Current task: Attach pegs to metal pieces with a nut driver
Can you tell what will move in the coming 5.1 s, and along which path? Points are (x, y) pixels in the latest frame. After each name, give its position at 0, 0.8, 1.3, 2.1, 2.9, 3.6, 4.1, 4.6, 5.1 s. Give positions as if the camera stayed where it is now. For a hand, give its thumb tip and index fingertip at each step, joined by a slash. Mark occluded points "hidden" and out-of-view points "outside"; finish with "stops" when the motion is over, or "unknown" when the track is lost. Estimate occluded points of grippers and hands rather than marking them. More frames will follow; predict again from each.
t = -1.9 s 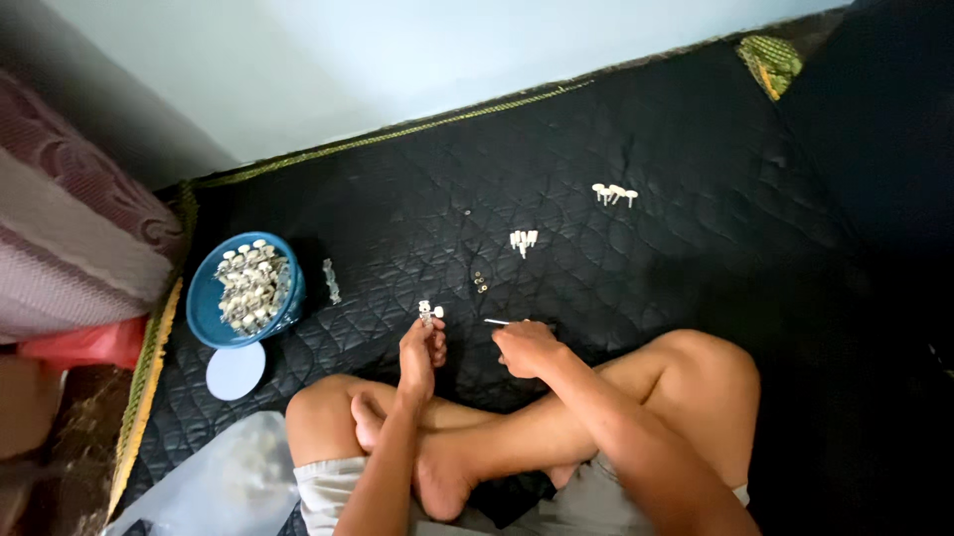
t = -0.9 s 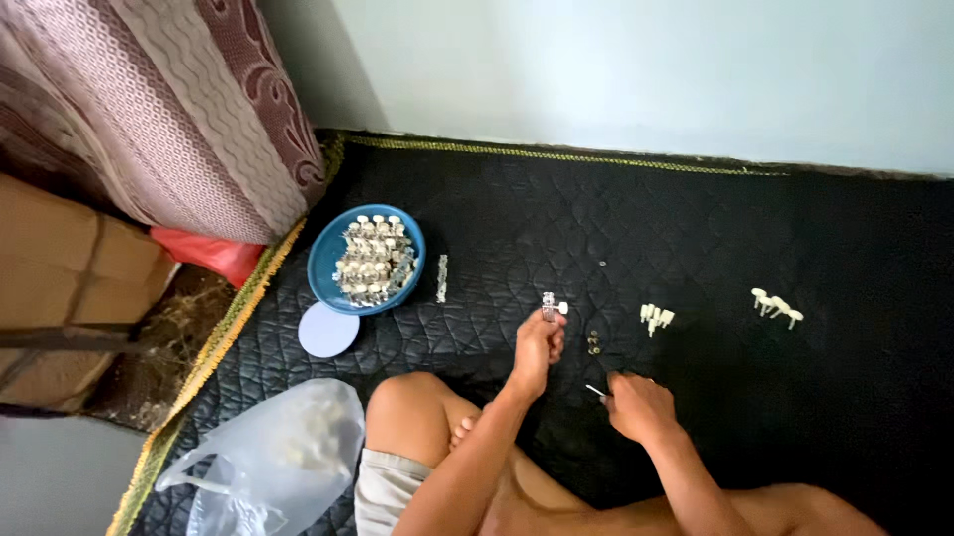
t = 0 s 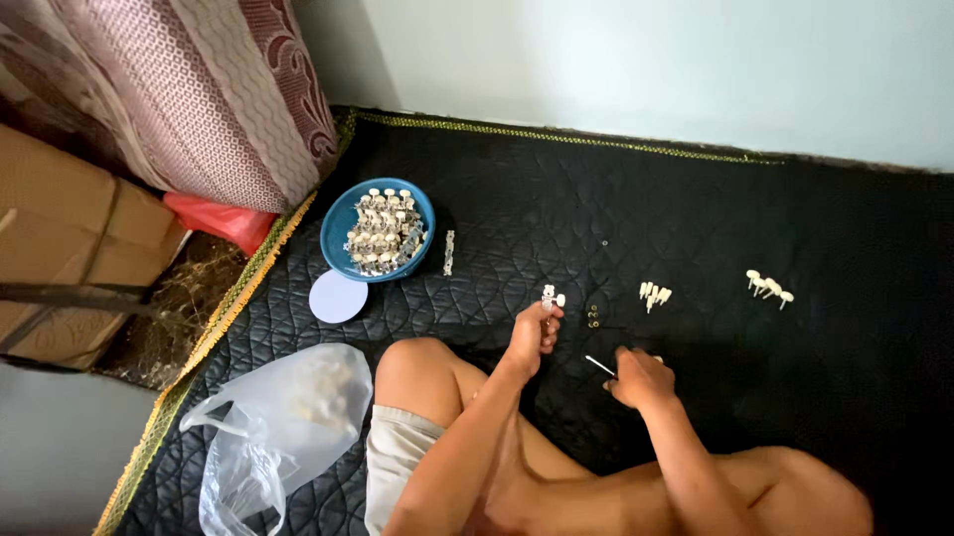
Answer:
metal tuner plate with white peg: (550, 301) (560, 308) (590, 311) (584, 308) (608, 271) (611, 240) (595, 232) stops
left hand: (550, 308)/(558, 313) (564, 318)/(569, 324) (590, 302)/(593, 336) (585, 293)/(590, 327) (587, 260)/(612, 296) (600, 247)/(605, 266) (588, 237)/(591, 256) (583, 239)/(585, 263) (579, 234)/(604, 226)
right hand: (610, 384)/(621, 364) (613, 393)/(624, 366) (612, 384)/(624, 357) (616, 373)/(632, 364) (669, 299)/(676, 293) (637, 217)/(631, 211) (610, 224)/(604, 224) (605, 226)/(603, 223) (592, 224)/(588, 210)

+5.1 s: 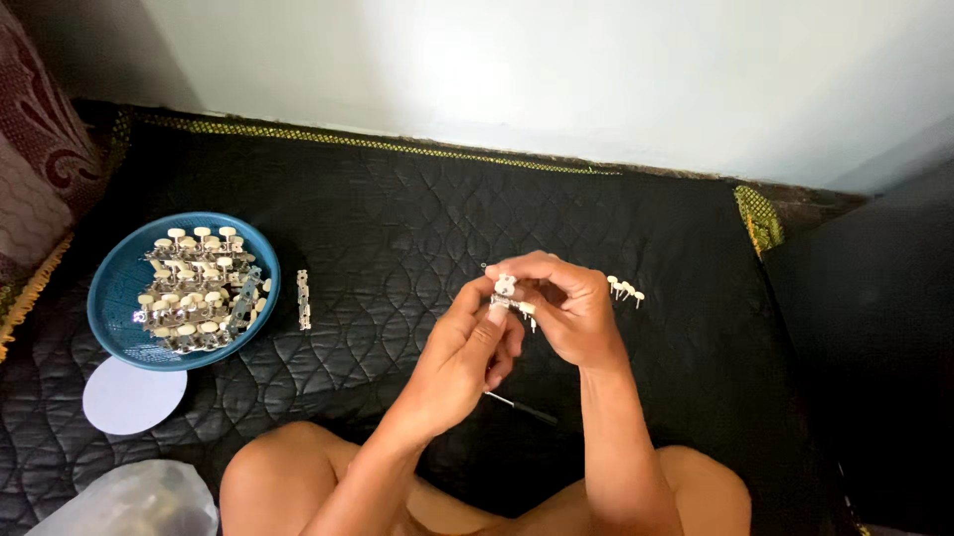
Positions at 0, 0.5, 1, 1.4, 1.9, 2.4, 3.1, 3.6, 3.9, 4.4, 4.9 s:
metal tuner plate with white peg: (504, 295) (439, 259) (453, 259) (482, 284) (479, 365) (478, 365) (477, 366) (478, 367) (476, 377) (474, 377) (466, 371)
left hand: (492, 305)/(517, 288) (433, 271)/(445, 247) (445, 269)/(457, 247) (472, 293)/(483, 272) (471, 374)/(481, 359) (467, 375)/(476, 356) (469, 375)/(473, 351) (476, 381)/(476, 358) (469, 382)/(477, 385) stops
right hand: (502, 288)/(497, 271) (506, 248)/(502, 238) (487, 271)/(485, 270) (537, 307)/(534, 302) (505, 361)/(500, 353) (493, 364)/(488, 361) (488, 367)/(484, 359) (488, 368)/(486, 362) (485, 371)/(482, 361) (481, 371)/(477, 361) (521, 427)/(524, 405)

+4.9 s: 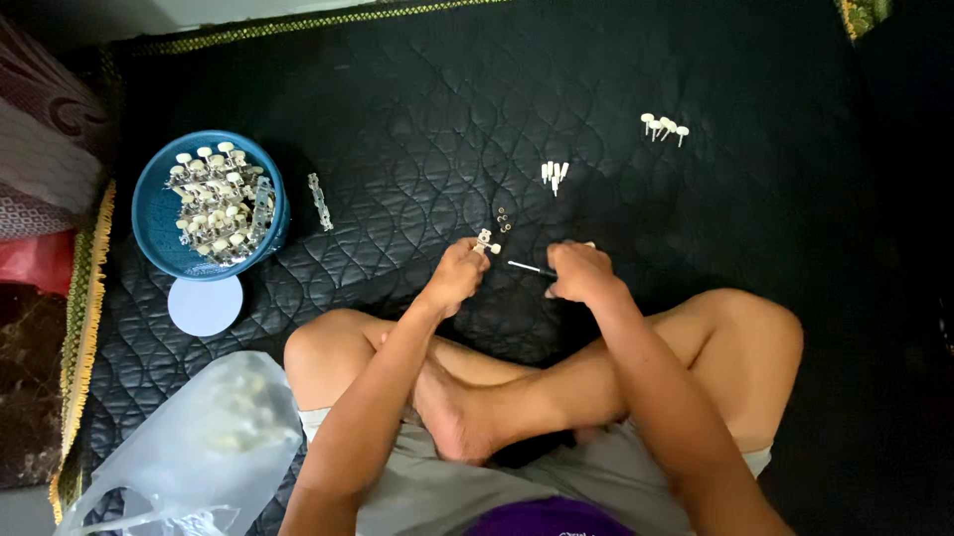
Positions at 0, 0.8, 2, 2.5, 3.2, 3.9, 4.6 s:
metal tuner plate with white peg: (483, 244) (478, 241) (475, 243) (469, 241) (462, 231) stops
black-handled nut driver: (541, 271) (519, 230) (510, 242) stops
left hand: (480, 257)/(492, 254) (469, 253)/(480, 246) (470, 251)/(474, 240) (468, 249)/(465, 236) (463, 247)/(450, 217) (464, 247)/(451, 215) (459, 246)/(444, 212)
right hand: (549, 290)/(552, 269) (538, 238)/(523, 229) (528, 242)/(512, 243) (521, 247)/(507, 244) (516, 254)/(501, 258) (517, 247)/(511, 241) (517, 257)/(520, 241)

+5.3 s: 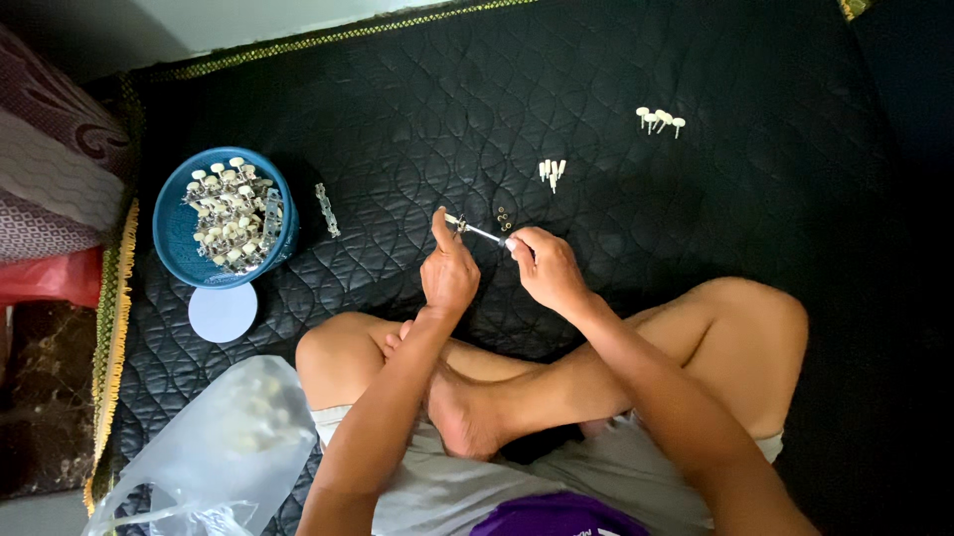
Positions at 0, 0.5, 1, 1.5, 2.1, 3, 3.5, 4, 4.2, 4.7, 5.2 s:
right hand: (514, 243)/(510, 241) (512, 242)/(512, 250) (509, 240)/(506, 230) (505, 247)/(507, 238) (511, 238)/(514, 241) (519, 243)/(517, 246) (516, 245)/(517, 264) (522, 241)/(525, 256) (511, 261)/(519, 245) stops

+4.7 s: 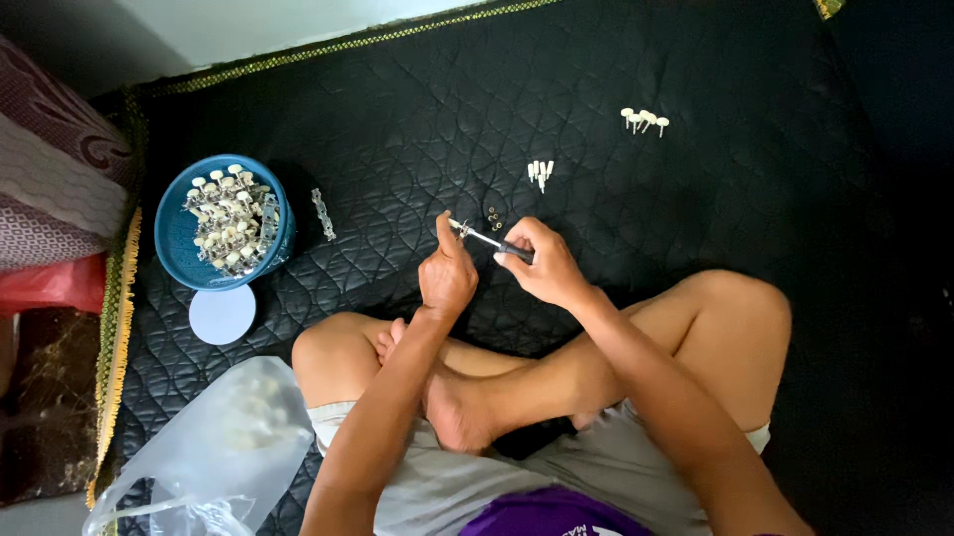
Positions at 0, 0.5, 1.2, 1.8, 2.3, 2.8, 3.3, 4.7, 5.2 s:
black-handled nut driver: (502, 244) (501, 245) (502, 255) (507, 246) (504, 250) (502, 249) (500, 246) (503, 249) (538, 255)
left hand: (461, 246)/(442, 211) (459, 247)/(439, 214) (463, 250)/(445, 215) (464, 250)/(446, 215) (466, 250)/(447, 214) (465, 250)/(445, 215) (463, 248)/(443, 217) (468, 250)/(447, 216) (465, 246)/(468, 221)
right hand: (501, 256)/(508, 245) (501, 256)/(503, 243) (503, 249)/(506, 262) (507, 253)/(511, 245) (500, 258)/(508, 249) (502, 262)/(501, 242) (505, 254)/(495, 240) (503, 254)/(495, 252) (544, 264)/(539, 253)

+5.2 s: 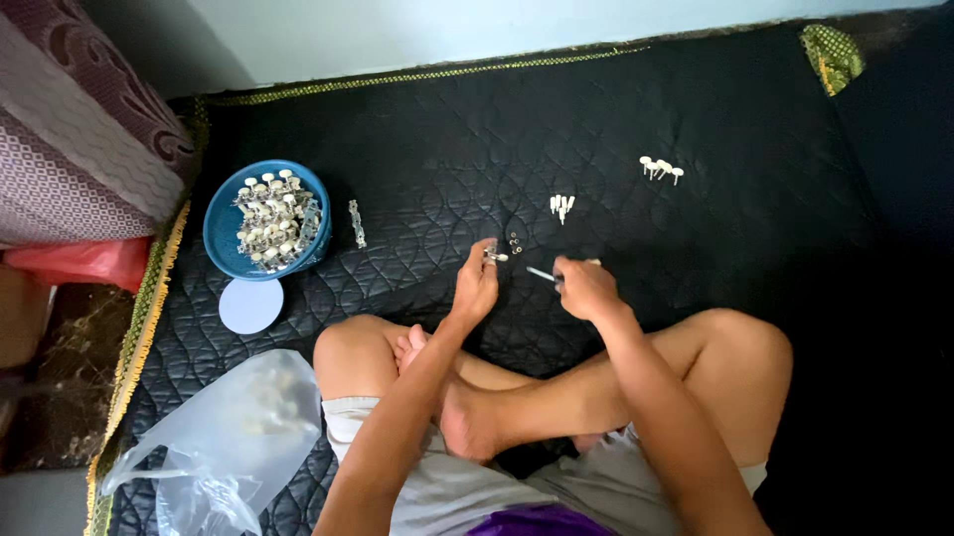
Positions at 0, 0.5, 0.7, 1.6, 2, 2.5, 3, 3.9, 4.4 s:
metal tuner plate with white peg: (490, 256) (508, 266) (505, 268) (509, 288) (507, 288) (505, 287) (505, 289) stops
left hand: (489, 262)/(494, 239) (503, 261)/(515, 260) (505, 262)/(518, 259) (517, 263)/(524, 260) (515, 262)/(519, 257) (515, 261)/(517, 258) (514, 258)/(516, 255) (511, 264)/(516, 266) (505, 262)/(510, 262)
right hand: (561, 288)/(557, 277) (519, 279)/(515, 280) (520, 271)/(519, 273) (526, 268)/(527, 271) (522, 264)/(525, 286) (524, 264)/(525, 265) (517, 277)/(519, 260) (521, 268)/(525, 280) (518, 276)/(515, 274)

